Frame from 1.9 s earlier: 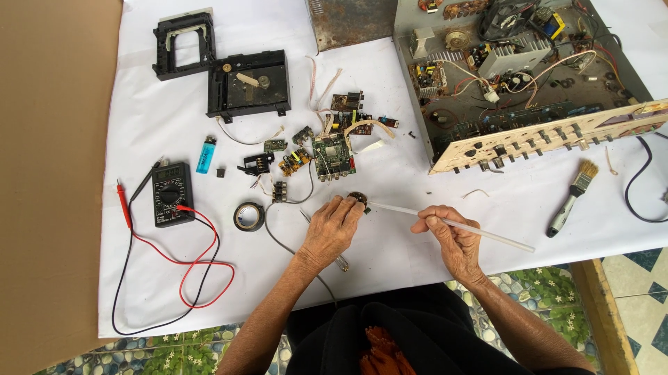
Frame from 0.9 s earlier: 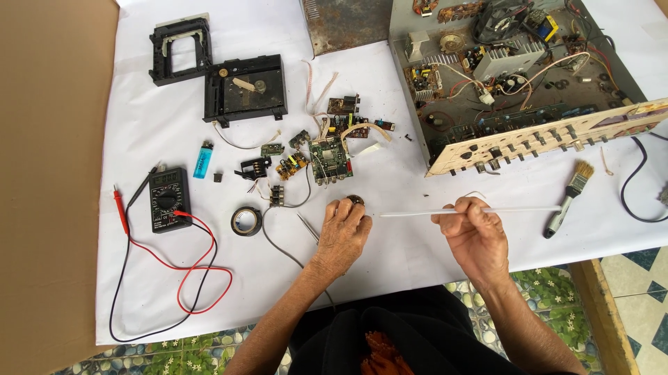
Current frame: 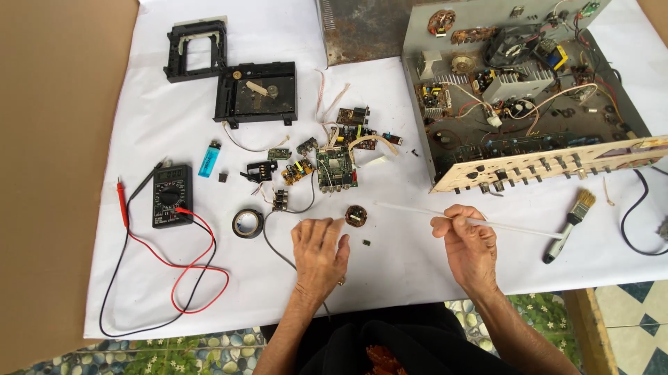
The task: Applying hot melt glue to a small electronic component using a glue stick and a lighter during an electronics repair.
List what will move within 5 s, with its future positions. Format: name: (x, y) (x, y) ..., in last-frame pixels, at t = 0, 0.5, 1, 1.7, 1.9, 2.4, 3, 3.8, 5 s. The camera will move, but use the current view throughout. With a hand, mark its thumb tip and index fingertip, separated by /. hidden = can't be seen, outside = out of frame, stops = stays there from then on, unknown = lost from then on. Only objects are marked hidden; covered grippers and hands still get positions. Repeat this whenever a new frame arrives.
translucent hot glue stick: (469, 220) (455, 230) (456, 231) (457, 226) (443, 230) (458, 219) (434, 198) (455, 215) (444, 203)
blue lighter: (210, 159) (210, 159) (210, 159) (210, 159) (210, 159) (212, 155) (286, 229) hidden (318, 245)
left hand: (342, 233)/(342, 222) (351, 228)/(354, 209) (341, 214)/(348, 206) (220, 186)/(215, 173) (199, 153)/(187, 146) (207, 155)/(204, 150) (288, 222)/(295, 213) (315, 234)/(328, 238) (334, 237)/(323, 232)
right hand: (461, 217)/(449, 215) (438, 225)/(428, 221) (436, 223)/(426, 219) (428, 216)/(420, 213) (414, 217)/(408, 215) (443, 218)/(425, 214) (435, 205)/(421, 199) (428, 212)/(425, 209) (424, 200)/(421, 206)

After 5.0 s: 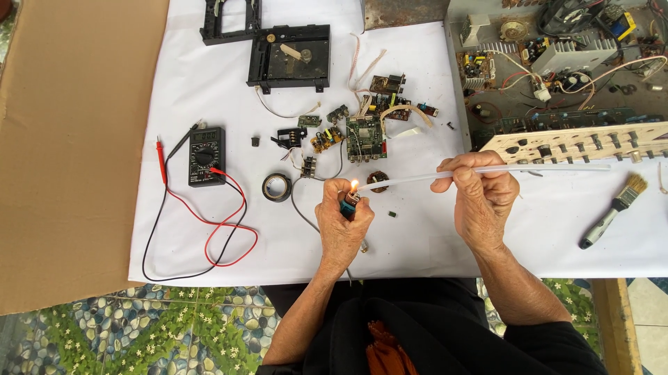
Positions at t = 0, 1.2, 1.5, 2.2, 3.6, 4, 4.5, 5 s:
translucent hot glue stick: (483, 170) (488, 200) (486, 204) (484, 211) (493, 202) (488, 201) (486, 203) (507, 206)
blue lighter: (349, 204) (346, 198) (348, 199) (350, 196) (256, 162) (254, 168) stops
left hand: (363, 201)/(352, 195) (360, 194)/(349, 189) (363, 193)/(351, 188) (365, 196)/(350, 189) (255, 164)/(250, 160) (364, 197)/(368, 180) (371, 193)/(375, 178) (372, 193)/(365, 181)
right hand: (462, 165)/(458, 172) (444, 198)/(440, 195) (443, 200)/(438, 198) (439, 202)/(434, 200) (465, 198)/(459, 194) (456, 195)/(449, 194) (455, 196)/(448, 196) (480, 197)/(471, 196)

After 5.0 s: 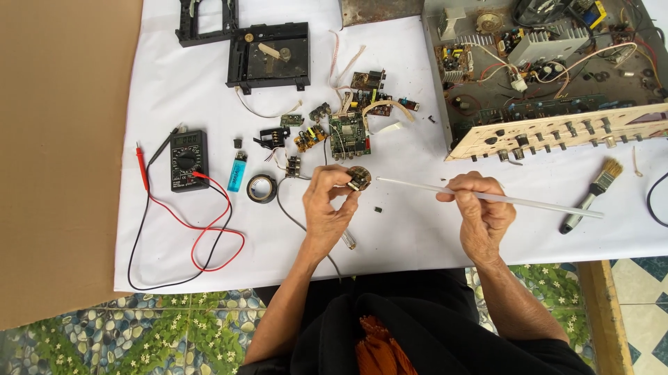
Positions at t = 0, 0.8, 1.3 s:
translucent hot glue stick: (488, 197) (515, 242) (513, 241)
small round circuit board: (358, 178) (341, 203) (337, 195)
left hand: (357, 190)/(349, 178) (346, 222)/(334, 194) (324, 209)/(325, 200)
right hand: (462, 189)/(454, 188) (485, 243)/(473, 234) (484, 239)/(473, 230)

